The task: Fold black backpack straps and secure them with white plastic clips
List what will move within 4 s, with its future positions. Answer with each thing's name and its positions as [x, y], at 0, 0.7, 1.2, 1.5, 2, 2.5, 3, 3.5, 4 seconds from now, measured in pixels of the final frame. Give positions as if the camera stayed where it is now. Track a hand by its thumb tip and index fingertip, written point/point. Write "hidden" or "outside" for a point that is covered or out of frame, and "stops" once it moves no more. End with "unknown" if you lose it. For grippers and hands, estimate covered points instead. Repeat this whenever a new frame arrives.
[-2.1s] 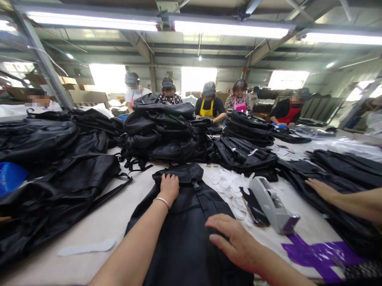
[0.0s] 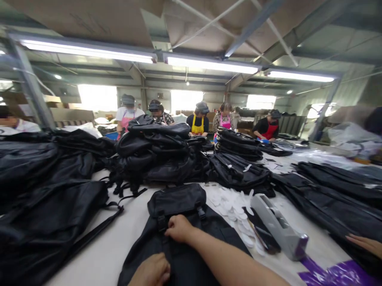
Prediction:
black backpack: [182, 246] [185, 260] [191, 253] [192, 254] [197, 266] [194, 267] [193, 270] [192, 270] [191, 272]
right hand: [168, 235]/[169, 230] [160, 276]/[164, 280] outside outside outside outside [165, 232]/[170, 234] [166, 219]/[170, 225] [163, 219]/[168, 211]

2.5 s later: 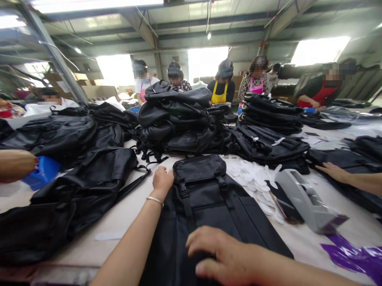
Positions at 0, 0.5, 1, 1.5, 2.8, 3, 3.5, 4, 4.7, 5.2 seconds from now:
black backpack: [209, 221] [208, 222] [206, 222] [205, 223] [207, 221] [208, 220] [209, 221] [209, 222] [211, 224] [214, 230]
left hand: [172, 171]/[168, 172] [192, 206]/[183, 207] [186, 203]/[184, 206] [191, 200]/[184, 204] [186, 199]/[185, 203] [184, 193]/[183, 196] [186, 183]/[180, 191] [187, 185]/[183, 193] [187, 190]/[185, 196] [187, 191]/[185, 196]
right hand: [196, 262]/[189, 257] [183, 192]/[187, 194] [184, 182]/[187, 186] [181, 182]/[185, 175] [191, 191]/[188, 193] [190, 191]/[188, 194] [191, 192]/[188, 196] [192, 194]/[190, 198] [202, 279]/[189, 270] [192, 278]/outside

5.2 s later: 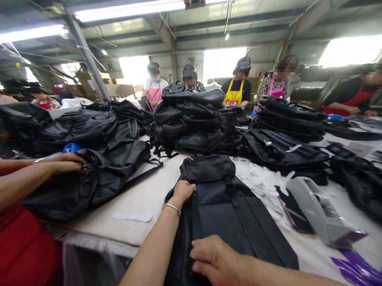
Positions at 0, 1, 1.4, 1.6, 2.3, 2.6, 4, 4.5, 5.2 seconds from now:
black backpack: [218, 222] [224, 211] [226, 210] [226, 213] [219, 218] [217, 219] [210, 195] [211, 196] [211, 209]
left hand: [194, 185]/[192, 191] [230, 171]/[228, 180] [234, 171]/[230, 177] [236, 173]/[233, 178] [197, 216]/[195, 201] [179, 212]/[167, 200] [186, 168]/[187, 166] [188, 156]/[189, 163] [200, 164]/[198, 157]
right hand: [195, 258]/[198, 268] [252, 234]/[238, 225] [249, 239]/[237, 237] [260, 249]/[247, 245] [247, 220]/[241, 204] [261, 215]/[268, 203] [231, 166]/[227, 165] [227, 157]/[227, 160] [221, 160]/[222, 153]

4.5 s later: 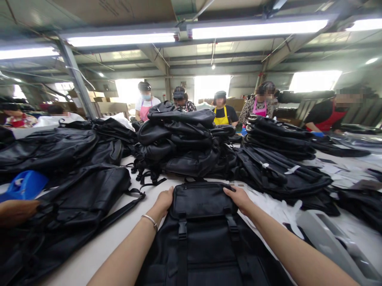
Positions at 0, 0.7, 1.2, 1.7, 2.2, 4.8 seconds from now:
black backpack: [208, 242] [208, 262] [208, 262] [208, 262] [208, 262] hidden
white plastic clip strip: outside outside outside outside [223, 182] hidden
left hand: [177, 187]/[178, 194] [191, 199]/[189, 188] [185, 223]/[183, 208] outside [235, 200]/[225, 196] unknown
right hand: [224, 187]/[225, 189] [217, 190]/[217, 181] [214, 211]/[216, 199] outside outside outside/[278, 283]

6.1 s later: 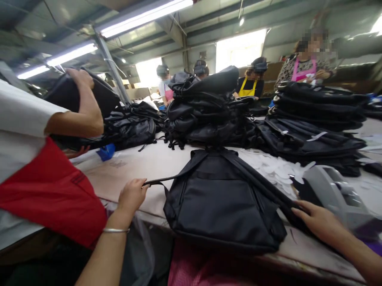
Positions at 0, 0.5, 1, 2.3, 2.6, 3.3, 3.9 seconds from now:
black backpack: [218, 203] [217, 199] [217, 191] [216, 196] [215, 195] [218, 200] [212, 202]
left hand: [149, 187]/[148, 184] [193, 235]/[200, 216] [190, 208]/[196, 198] [247, 228]/[252, 218] [253, 242]/[254, 225] [152, 202]/[152, 192] [157, 171]/[156, 170]
right hand: [292, 208]/[292, 203] [264, 247]/[244, 215] [266, 219]/[249, 202] [260, 258]/[250, 246] [251, 226]/[241, 210] [237, 237]/[228, 218] [237, 241]/[227, 223]

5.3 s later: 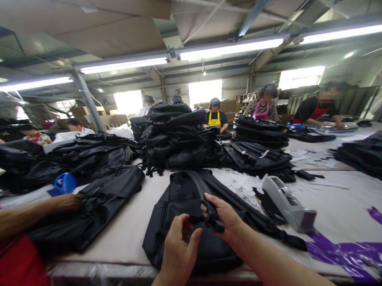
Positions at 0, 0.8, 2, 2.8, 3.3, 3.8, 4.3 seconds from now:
black backpack: [188, 218] [194, 224] [193, 225] [193, 230] [196, 225] stops
left hand: [195, 230]/[190, 220] [185, 226]/[185, 233] [168, 245]/[163, 258] unknown
right hand: [204, 193]/[209, 206] [201, 183]/[201, 188] [185, 174]/[184, 179] [165, 173]/[159, 184] [153, 208]/[151, 209] [156, 212]/[157, 221] [156, 215]/[149, 228]

